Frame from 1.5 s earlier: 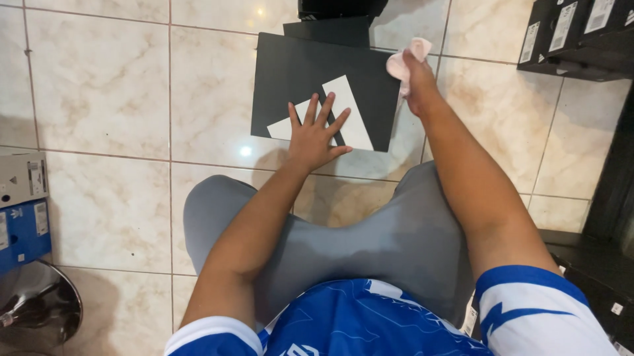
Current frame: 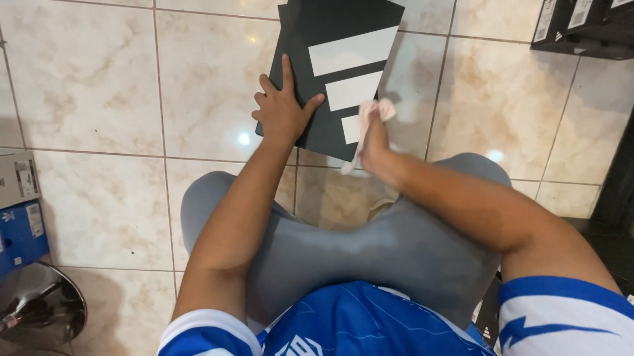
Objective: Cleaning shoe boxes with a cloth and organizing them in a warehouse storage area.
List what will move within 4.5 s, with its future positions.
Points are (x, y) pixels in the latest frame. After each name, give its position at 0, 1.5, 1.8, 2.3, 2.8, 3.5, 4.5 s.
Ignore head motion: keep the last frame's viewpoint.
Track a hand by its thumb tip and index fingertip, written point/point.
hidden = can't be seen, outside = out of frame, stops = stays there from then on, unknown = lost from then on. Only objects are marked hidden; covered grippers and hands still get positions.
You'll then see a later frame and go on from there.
pale pink cloth: (371, 119) (213, 106) (217, 50) (384, 56) (368, 78) (370, 108) (367, 128)
black Adidas shoe box: (332, 79) (223, 72) (219, 68) (289, 65) (312, 84) (288, 78) (284, 99)
left hand: (321, 94)/(282, 56) (142, 71)/(136, 40) (156, 69)/(143, 31) (268, 86)/(252, 61) (280, 105)/(254, 54) (226, 82)/(195, 67) (239, 71)/(232, 94)
right hand: (379, 112)/(368, 112) (204, 114)/(185, 87) (220, 71)/(211, 22) (382, 31)/(382, 44) (363, 71)/(370, 24) (363, 99)/(373, 99) (344, 112)/(349, 111)

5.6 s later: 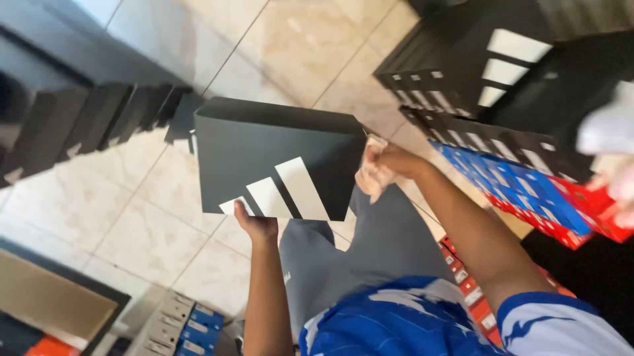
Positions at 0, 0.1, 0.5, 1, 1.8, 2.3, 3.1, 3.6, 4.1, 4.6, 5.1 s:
pale pink cloth: (372, 172) (391, 180) (452, 184) (467, 112) (457, 93) (470, 89) (476, 85) (493, 84) (515, 83) (260, 185) (193, 160)
black Adidas shoe box: (277, 163) (308, 157) (382, 162) (408, 144) (421, 139) (427, 135) (433, 132) (422, 126) (488, 109) hidden hidden
black Adidas shoe box: (182, 124) (182, 124) (182, 124) (182, 124) (182, 124) (182, 124) (182, 124) (182, 124) (182, 124) (182, 124) (208, 159)
left hand: (232, 206)/(249, 192) (251, 189)/(266, 181) (261, 185)/(287, 169) (354, 176)/(340, 163) (375, 184)/(355, 176) (379, 177)/(353, 170) (383, 175)/(356, 169) (380, 169)/(355, 167) (371, 207)/(367, 200) (234, 219)/(230, 217) (225, 184)/(229, 190)
right hand: (363, 156)/(364, 154) (382, 159)/(384, 162) (445, 167)/(443, 173) (455, 104)/(460, 102) (443, 87)/(454, 74) (453, 81)/(461, 72) (457, 76)/(465, 70) unknown

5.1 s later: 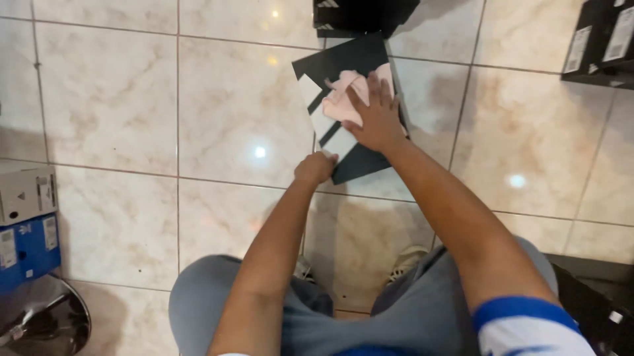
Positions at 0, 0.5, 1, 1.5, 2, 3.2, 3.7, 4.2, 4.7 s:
pale pink cloth: (352, 97) (342, 151) (303, 109) (318, 76) (367, 88) (369, 94) (390, 89) (375, 115) (466, 100)
black Adidas shoe box: (349, 109) (346, 130) (333, 130) (335, 142) (330, 141) (441, 128) (453, 125) (458, 121) (471, 113)
left hand: (335, 153)/(322, 160) (306, 115)/(288, 70) (290, 120)/(289, 127) (292, 124)/(286, 121) (291, 124)/(286, 121) (333, 119)/(319, 111) (333, 119)/(319, 111) (331, 120)/(315, 107) (334, 123)/(319, 111)
right hand: (344, 124)/(351, 87) (341, 173)/(328, 145) (300, 127)/(283, 112) (323, 82)/(325, 78) (357, 92)/(361, 82) (367, 114)/(356, 92) (380, 105)/(378, 84) (367, 142)/(359, 123) (456, 114)/(473, 92)

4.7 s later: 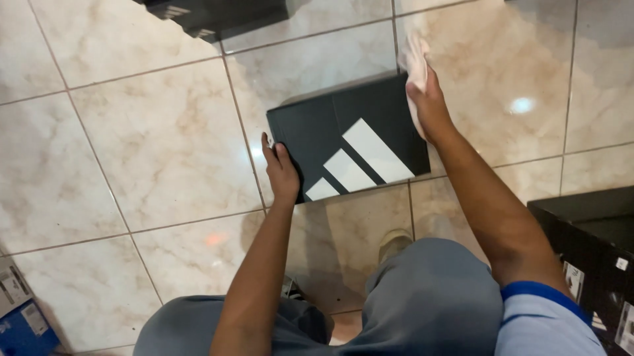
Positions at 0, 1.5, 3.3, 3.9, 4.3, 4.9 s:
pale pink cloth: (416, 74) (443, 107) (324, 55) (516, 142) (418, 110) (403, 109)
black Adidas shoe box: (349, 138) (379, 107) (359, 117) (390, 108) (387, 99) (402, 96)
left hand: (279, 145)/(264, 135) (326, 116)/(297, 98) (276, 108)/(284, 109) (391, 141)/(378, 95) (379, 136)/(372, 93) (387, 140)/(400, 92)
right hand: (409, 93)/(421, 64) (438, 112)/(437, 110) (321, 104)/(323, 73) (531, 133)/(527, 123) (401, 141)/(414, 110) (397, 116)/(402, 99)

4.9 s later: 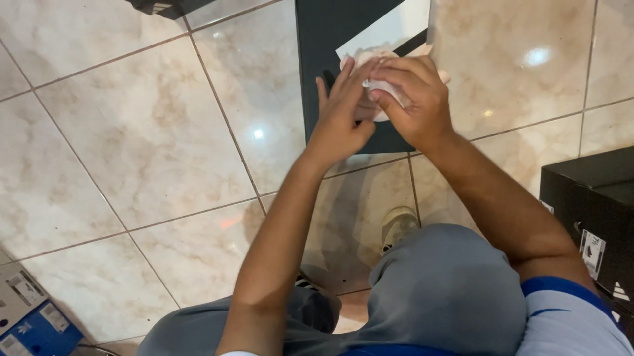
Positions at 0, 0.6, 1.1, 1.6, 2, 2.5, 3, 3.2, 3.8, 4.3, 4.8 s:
left hand: (367, 120)/(376, 65) (374, 110)/(379, 80) (388, 111)/(382, 101) (377, 133)/(381, 128) (381, 161)/(385, 156) (380, 152)/(381, 147) (388, 150)/(384, 132) (389, 148)/(380, 125) (379, 137)/(381, 125) stops
right hand: (372, 95)/(374, 76) (393, 109)/(396, 104) (383, 107)/(387, 106) (383, 133)/(392, 120) (386, 162)/(388, 154) (390, 151)/(390, 148) (386, 148)/(387, 146) (386, 147)/(388, 145) (390, 144)/(394, 144) (376, 143)/(402, 126) (383, 140)/(389, 130)

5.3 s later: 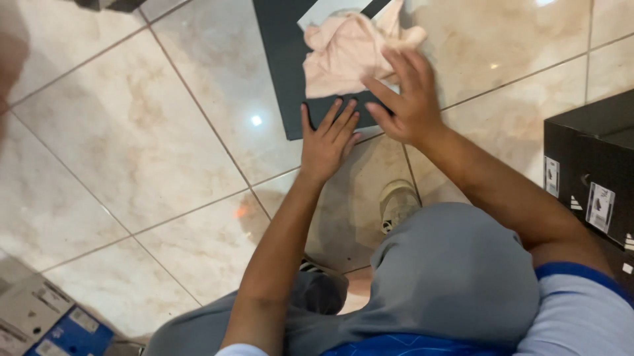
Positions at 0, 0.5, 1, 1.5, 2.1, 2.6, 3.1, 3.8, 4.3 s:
pale pink cloth: (357, 53) (339, 0) (433, 8) (450, 120) outside outside outside outside outside
black Adidas shoe box: (327, 59) (314, 43) (340, 61) (399, 123) hidden hidden hidden hidden hidden
left hand: (361, 134)/(358, 110) (295, 118)/(268, 101) (282, 117)/(263, 108) (236, 154)/(234, 128) (329, 263)/(295, 153) (423, 253)/(381, 199) (518, 262)/(426, 173) (507, 247)/(424, 169) (402, 270)/(414, 227)
right hand: (367, 103)/(364, 75) (323, 28)/outside outside (429, 116)/(434, 104) outside outside outside outside outside

